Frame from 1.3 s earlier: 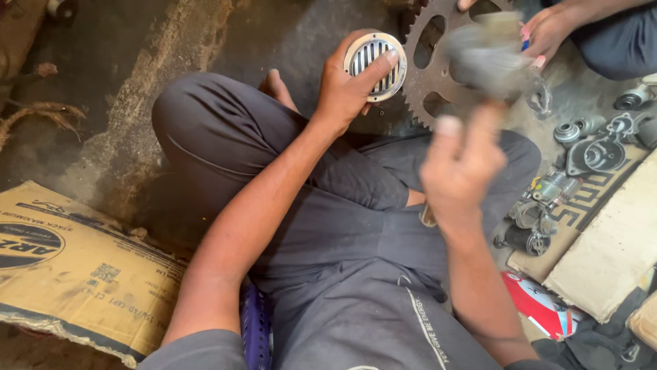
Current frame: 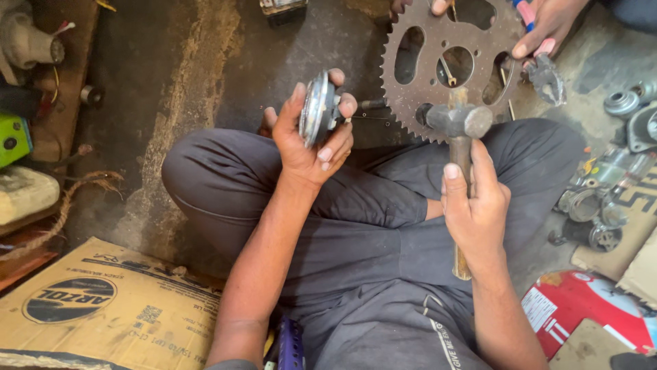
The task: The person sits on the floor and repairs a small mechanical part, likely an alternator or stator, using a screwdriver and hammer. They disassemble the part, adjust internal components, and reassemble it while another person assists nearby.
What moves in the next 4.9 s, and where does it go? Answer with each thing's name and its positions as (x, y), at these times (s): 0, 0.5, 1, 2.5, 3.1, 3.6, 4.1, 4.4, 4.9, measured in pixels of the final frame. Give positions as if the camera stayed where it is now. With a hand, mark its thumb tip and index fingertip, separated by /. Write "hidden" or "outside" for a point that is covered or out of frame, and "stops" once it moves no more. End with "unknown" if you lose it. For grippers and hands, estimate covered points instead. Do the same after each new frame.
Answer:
round chrome horn with slotted grille: (321, 109) (342, 95) (351, 100) (357, 95) (350, 95) (355, 97) (357, 96) stops
hammer with wooden handle: (460, 164) (452, 157) (450, 158) (436, 124) (456, 137) (433, 134) (416, 123) (461, 133) (453, 136)
left hand: (295, 85)/(334, 85) (333, 75)/(354, 82) (340, 75)/(353, 94) (366, 87)/(358, 72) (352, 79)/(356, 74) (362, 80)/(363, 75) (365, 81)/(361, 70) stops
right hand: (450, 166)/(465, 136) (441, 166)/(460, 138) (440, 168)/(462, 140) (434, 139)/(456, 103) (443, 149)/(471, 120) (424, 147)/(445, 118) (411, 139)/(431, 105) (435, 142)/(471, 109) (421, 140)/(449, 104)

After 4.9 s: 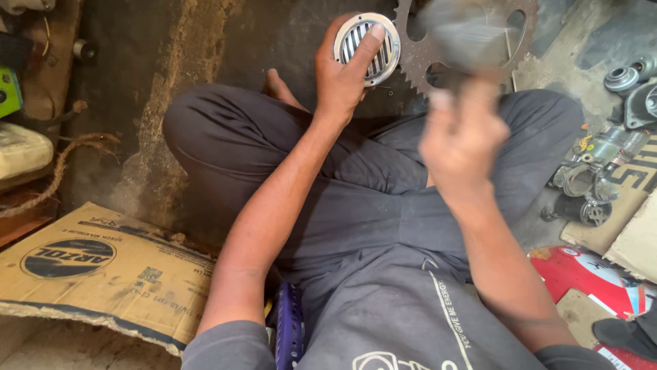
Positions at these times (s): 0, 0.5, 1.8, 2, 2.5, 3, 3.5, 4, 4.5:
round chrome horn with slotted grille: (366, 49) (367, 49) (375, 50) (374, 51) (375, 50) (372, 124) (471, 171) (442, 121) (557, 221)
hammer with wooden handle: (462, 87) (450, 77) (420, 75) (441, 86) (448, 88) (647, 167) (643, 176) outside outside
left hand: (375, 35)/(370, 26) (376, 32)/(369, 23) (386, 33)/(373, 17) (386, 36)/(375, 24) (385, 38)/(374, 23) (348, 90)/(392, 107) (451, 131)/(492, 166) (449, 143)/(443, 84) (528, 217)/(630, 286)
right hand: (430, 92)/(460, 53) (427, 89)/(456, 50) (429, 87)/(457, 51) (436, 92)/(467, 60) (425, 91)/(451, 56) (564, 179)/(582, 174) (528, 173)/(540, 166) (540, 178)/(544, 175) (598, 272)/(595, 232)

